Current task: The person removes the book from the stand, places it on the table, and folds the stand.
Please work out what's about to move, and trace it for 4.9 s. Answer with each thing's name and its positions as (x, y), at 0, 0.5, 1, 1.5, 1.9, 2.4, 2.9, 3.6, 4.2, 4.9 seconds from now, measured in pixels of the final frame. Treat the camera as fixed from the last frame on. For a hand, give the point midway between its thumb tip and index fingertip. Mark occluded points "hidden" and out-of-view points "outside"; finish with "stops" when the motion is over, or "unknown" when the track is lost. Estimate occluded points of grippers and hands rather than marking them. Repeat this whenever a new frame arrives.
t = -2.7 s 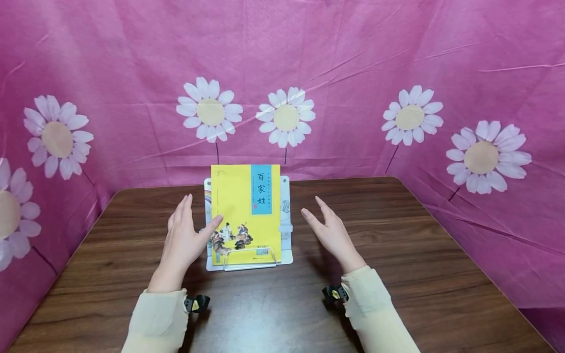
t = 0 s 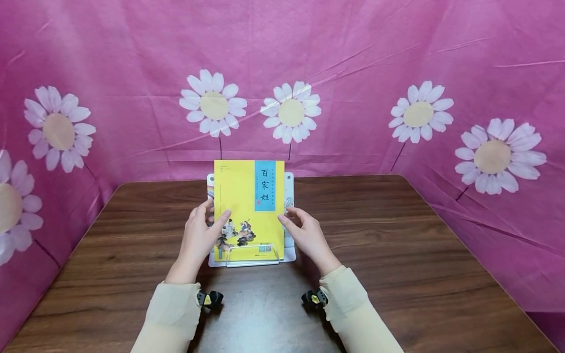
yellow book: (250, 210) (249, 210) (249, 210) (249, 210) (250, 210) (249, 206) (244, 200) (245, 195) (252, 187) (262, 187)
left hand: (222, 205) (222, 211) (222, 215) (222, 215) (221, 215) (221, 210) (216, 205) (213, 198) (218, 195) (227, 195)
right hand: (287, 214) (286, 216) (286, 217) (285, 216) (286, 216) (287, 213) (282, 210) (285, 206) (295, 199) (305, 196)

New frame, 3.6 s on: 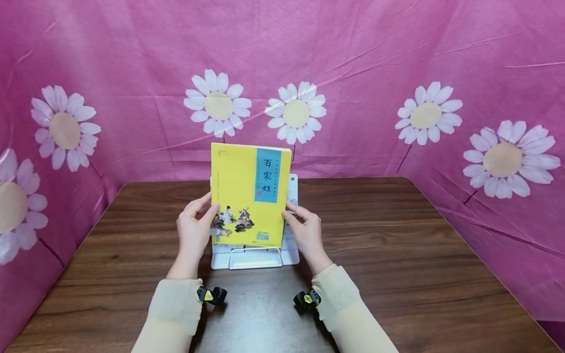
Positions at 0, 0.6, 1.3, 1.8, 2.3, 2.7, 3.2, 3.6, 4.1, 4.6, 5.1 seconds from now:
yellow book: (249, 196) (256, 188) (266, 189) (270, 192) (276, 194) (283, 201) (294, 208) (298, 212) (311, 217) (333, 224) (350, 227)
left hand: (216, 199) (222, 196) (231, 196) (234, 197) (240, 197) (247, 201) (260, 207) (262, 209) (276, 215) (301, 222) (321, 227)
right hand: (289, 208) (299, 201) (309, 198) (312, 198) (321, 199) (328, 203) (340, 205) (342, 205) (357, 209) (377, 214) (393, 218)

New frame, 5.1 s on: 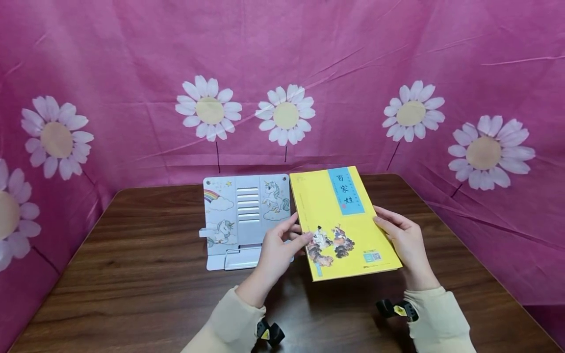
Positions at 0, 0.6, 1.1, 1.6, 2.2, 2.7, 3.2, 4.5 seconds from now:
yellow book: (340, 223) (349, 226) (351, 227) (347, 228) (349, 232) (350, 235) stops
left hand: (312, 224) (323, 227) (325, 227) (324, 230) (326, 241) (329, 249) stops
right hand: (381, 212) (387, 216) (387, 218) (384, 222) (384, 227) (384, 230) (383, 234) (387, 241)

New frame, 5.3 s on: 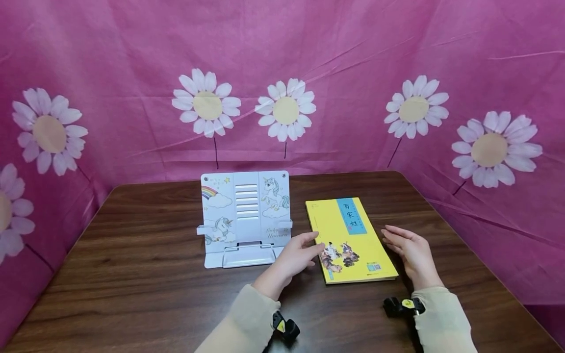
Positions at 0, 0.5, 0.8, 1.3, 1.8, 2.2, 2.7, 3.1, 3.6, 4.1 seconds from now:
left hand: (328, 242) (312, 222) (288, 208) (251, 201) (228, 201) (212, 204) (201, 205) (199, 206) (200, 208) (205, 212)
right hand: (392, 229) (391, 214) (380, 203) (353, 198) (329, 196) (317, 196) (308, 206) (306, 212) (297, 219) (294, 223)

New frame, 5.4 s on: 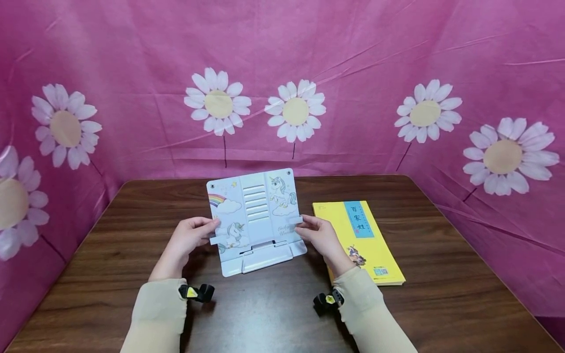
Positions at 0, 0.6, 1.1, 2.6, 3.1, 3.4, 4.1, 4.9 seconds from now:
white folding book stand with unicorn print: (256, 221) (260, 223) (263, 227) (270, 237) (272, 239) stops
left hand: (222, 225) (230, 238) (236, 251) (275, 265) (283, 274) (284, 276) (294, 270) (275, 259)
right hand: (304, 223) (307, 221) (306, 220) (299, 224) (297, 224) (296, 223) (291, 221) (289, 224)

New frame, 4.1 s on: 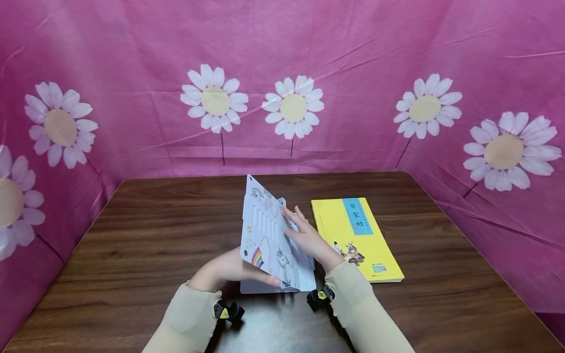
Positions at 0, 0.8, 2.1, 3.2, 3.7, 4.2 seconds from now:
left hand: (291, 268) (272, 257) (265, 238) (256, 236) (229, 237) (221, 237)
right hand: (289, 219) (286, 222) (242, 259) (243, 259) (237, 260) (230, 264)

